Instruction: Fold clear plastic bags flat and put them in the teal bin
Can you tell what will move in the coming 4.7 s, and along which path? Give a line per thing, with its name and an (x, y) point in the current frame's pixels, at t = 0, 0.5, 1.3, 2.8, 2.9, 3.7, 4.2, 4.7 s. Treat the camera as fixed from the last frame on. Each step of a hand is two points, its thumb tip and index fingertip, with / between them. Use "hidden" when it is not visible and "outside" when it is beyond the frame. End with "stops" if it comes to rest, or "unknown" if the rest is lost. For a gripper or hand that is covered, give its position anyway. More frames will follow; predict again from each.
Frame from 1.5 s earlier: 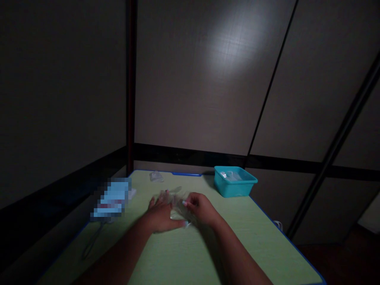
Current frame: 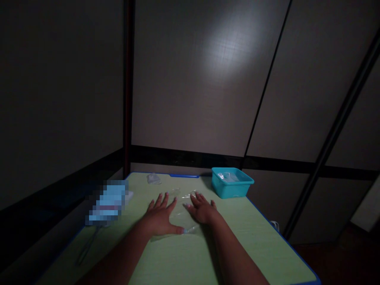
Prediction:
left hand: (181, 232)/(176, 198) (180, 239)/(178, 200) (179, 240)/(178, 200) (180, 239)/(178, 200) (180, 239)/(178, 200) (180, 238)/(177, 200) (181, 234)/(177, 199) (176, 207)/(176, 195)

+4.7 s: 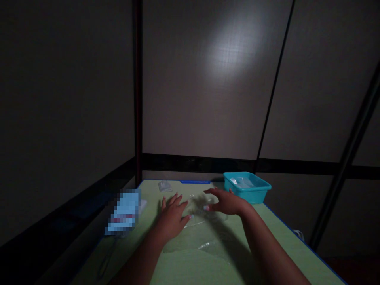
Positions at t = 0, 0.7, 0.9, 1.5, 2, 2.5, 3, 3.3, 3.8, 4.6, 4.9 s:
clear plastic bag: (195, 225) (203, 231) (202, 232) (200, 231) (199, 230) (202, 232) (199, 223) (202, 224) (189, 227) (191, 234) (191, 235)
left hand: (190, 216)/(189, 203) (206, 246)/(210, 224) (204, 247)/(207, 221) (200, 241)/(202, 217) (201, 239)/(203, 216) (204, 262)/(207, 227) (214, 246)/(209, 240) (203, 227)/(202, 224) (181, 206)/(179, 202) (184, 212)/(176, 206) (187, 220)/(179, 214)
right hand: (207, 207)/(205, 191) (220, 247)/(227, 250) (213, 234)/(217, 241) (209, 221)/(214, 230) (207, 227)/(209, 242) (219, 197)/(215, 202) (215, 203)/(209, 208) (217, 194)/(213, 199) (204, 208)/(199, 215) (207, 233)/(203, 203) (204, 218)/(202, 202)

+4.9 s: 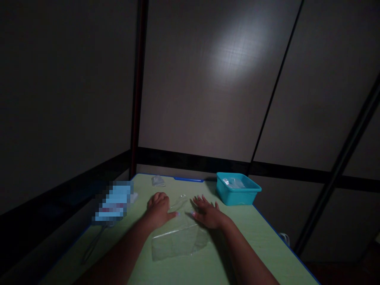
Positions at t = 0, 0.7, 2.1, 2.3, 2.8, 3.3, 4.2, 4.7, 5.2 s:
clear plastic bag: (179, 230) (179, 232) (179, 233) (179, 233) (179, 233) (180, 232) (183, 233) (186, 230) (180, 219)
left hand: (176, 215)/(169, 209) (175, 211)/(172, 208) (176, 210)/(176, 207) (176, 210)/(176, 207) (180, 194)/(178, 208) (175, 190)/(176, 202) (177, 190)/(180, 201) (185, 219)/(184, 212) (172, 209)/(172, 200)
right hand: (192, 214)/(193, 199) (187, 210)/(184, 201) (199, 191)/(193, 189) (199, 190)/(193, 190) (198, 192)/(192, 194) (196, 196)/(191, 199) (203, 204)/(205, 204) (210, 197)/(210, 194) (201, 250)/(189, 246)

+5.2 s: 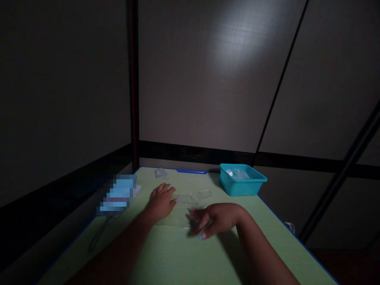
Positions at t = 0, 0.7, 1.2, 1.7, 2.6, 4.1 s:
clear plastic bag: (183, 210) (187, 205) (188, 203) (189, 202) (185, 204) (186, 206)
left hand: (175, 200)/(175, 191) (182, 205)/(186, 195) (181, 206)/(184, 195) (184, 198)/(186, 195) (177, 191)/(174, 195) (182, 213)/(183, 197)
right hand: (204, 240)/(192, 235) (200, 238)/(194, 226) (199, 239)/(198, 224) (197, 213)/(204, 218) (198, 201)/(201, 204) (196, 196)/(197, 202)

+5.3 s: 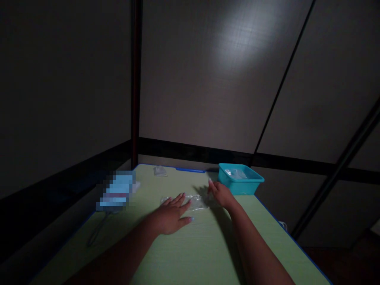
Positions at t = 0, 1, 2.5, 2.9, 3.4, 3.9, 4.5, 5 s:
right hand: (209, 182)/(208, 192) (208, 190)/(208, 191) (217, 195)/(220, 199) (218, 191)/(221, 193) (213, 175)/(208, 177) (210, 178)/(193, 181) (195, 189)/(192, 182) (192, 194)/(189, 185)

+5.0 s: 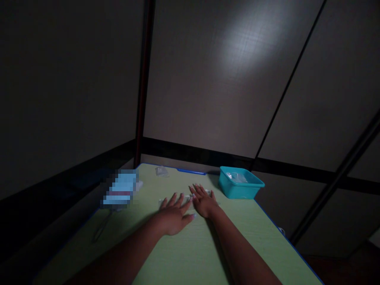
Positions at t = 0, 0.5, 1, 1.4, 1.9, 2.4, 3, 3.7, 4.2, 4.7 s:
clear plastic bag: (188, 201) (189, 202) (181, 203) (181, 203) (194, 201) (195, 201) (197, 201) (197, 200) (196, 200) (194, 199)
left hand: (195, 216)/(192, 200) (194, 218)/(187, 200) (175, 193)/(169, 189) (178, 197)/(173, 191) (190, 216)/(194, 203) (192, 223)/(196, 205) (191, 220)/(195, 206) stops

